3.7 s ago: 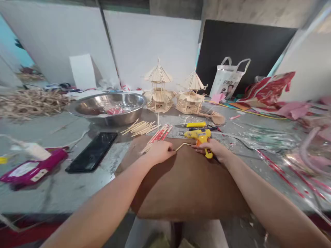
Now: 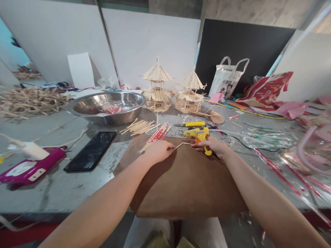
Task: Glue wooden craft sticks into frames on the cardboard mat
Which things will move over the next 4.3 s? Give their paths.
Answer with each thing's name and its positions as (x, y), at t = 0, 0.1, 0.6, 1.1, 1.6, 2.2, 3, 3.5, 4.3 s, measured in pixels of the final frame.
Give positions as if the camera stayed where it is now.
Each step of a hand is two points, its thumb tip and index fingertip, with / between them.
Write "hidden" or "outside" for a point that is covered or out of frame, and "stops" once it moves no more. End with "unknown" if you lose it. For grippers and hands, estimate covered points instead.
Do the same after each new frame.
yellow hot glue gun: (202, 134) (202, 134) (202, 134) (205, 133) (207, 130) stops
thin wooden craft stick: (175, 149) (175, 149) (175, 149) (175, 148) (174, 149) (174, 149) (174, 149) (177, 147) (173, 138)
left hand: (172, 150)/(176, 150) (172, 150)/(175, 150) (172, 150)/(175, 149) (173, 150)/(174, 149) (169, 143)/(171, 144) (161, 140)/(161, 140) (146, 135)/(145, 134) (177, 148)/(172, 147) (169, 142)/(171, 137)
right hand: (198, 145)/(196, 142) (197, 145)/(195, 142) (198, 146)/(196, 142) (201, 142)/(200, 139) (203, 141)/(200, 137) (203, 141)/(200, 139) (202, 139)/(201, 137) (200, 140)/(198, 138) (204, 133)/(202, 137)

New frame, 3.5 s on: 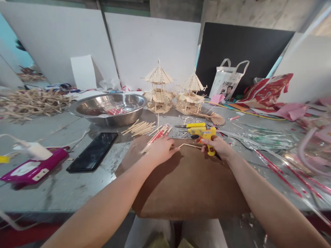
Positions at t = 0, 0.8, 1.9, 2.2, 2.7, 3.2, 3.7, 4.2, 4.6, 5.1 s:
thin wooden craft stick: (178, 148) (174, 139) (166, 135) (167, 135) (169, 143) (170, 143) (175, 139) stops
left hand: (178, 149)/(173, 148) (170, 143)/(172, 138) (172, 136)/(168, 138) (172, 136)/(171, 135) (178, 148)/(182, 142) (178, 144)/(181, 139) (175, 142)/(176, 142) stops
right hand: (201, 141)/(199, 139) (205, 135)/(203, 138) (205, 135)/(203, 140) (206, 134)/(203, 139) (208, 132)/(204, 138) (204, 134)/(202, 140) (207, 134)/(203, 141) (206, 135)/(204, 143) stops

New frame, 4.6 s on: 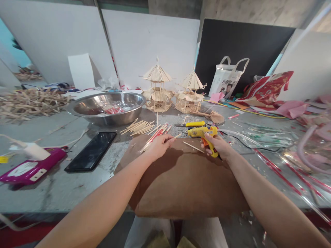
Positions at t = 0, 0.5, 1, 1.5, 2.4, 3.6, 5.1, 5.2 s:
yellow hot glue gun: (207, 133) (207, 133) (207, 133) (207, 133) (207, 133) (235, 119) (214, 127) (224, 122)
right hand: (205, 134)/(203, 143) (205, 134)/(203, 142) (205, 134)/(204, 142) (204, 134)/(203, 143) (205, 134)/(203, 143) (226, 126)/(229, 126) (210, 134)/(209, 131) (216, 127)/(217, 125)

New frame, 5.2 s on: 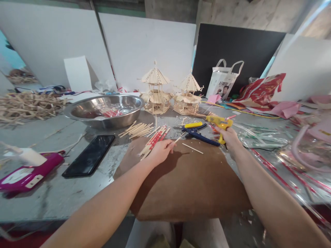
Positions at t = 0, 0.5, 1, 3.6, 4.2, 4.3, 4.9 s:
yellow hot glue gun: (221, 123) (221, 116) (217, 115) hidden (212, 127) stops
thin wooden craft stick: (177, 140) (177, 139) (176, 139) (174, 139) (175, 144) (175, 145) (176, 149)
thin wooden craft stick: (192, 148) (192, 148) (192, 148) (192, 148) (194, 143) (198, 142) (199, 149)
brown wooden glue gun stand: (207, 117) (207, 117) (207, 117) hidden (197, 125) stops
right hand: (214, 128)/(215, 127) (215, 117)/(217, 117) (213, 117)/(212, 118) unknown

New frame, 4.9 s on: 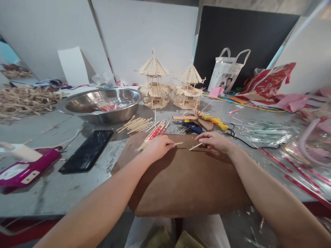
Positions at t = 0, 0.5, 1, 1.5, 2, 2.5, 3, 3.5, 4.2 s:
thin wooden craft stick: (199, 145) (195, 149) (191, 147) stops
right hand: (199, 141)/(197, 142) (195, 149)/(195, 151) (193, 148)/(192, 149) stops

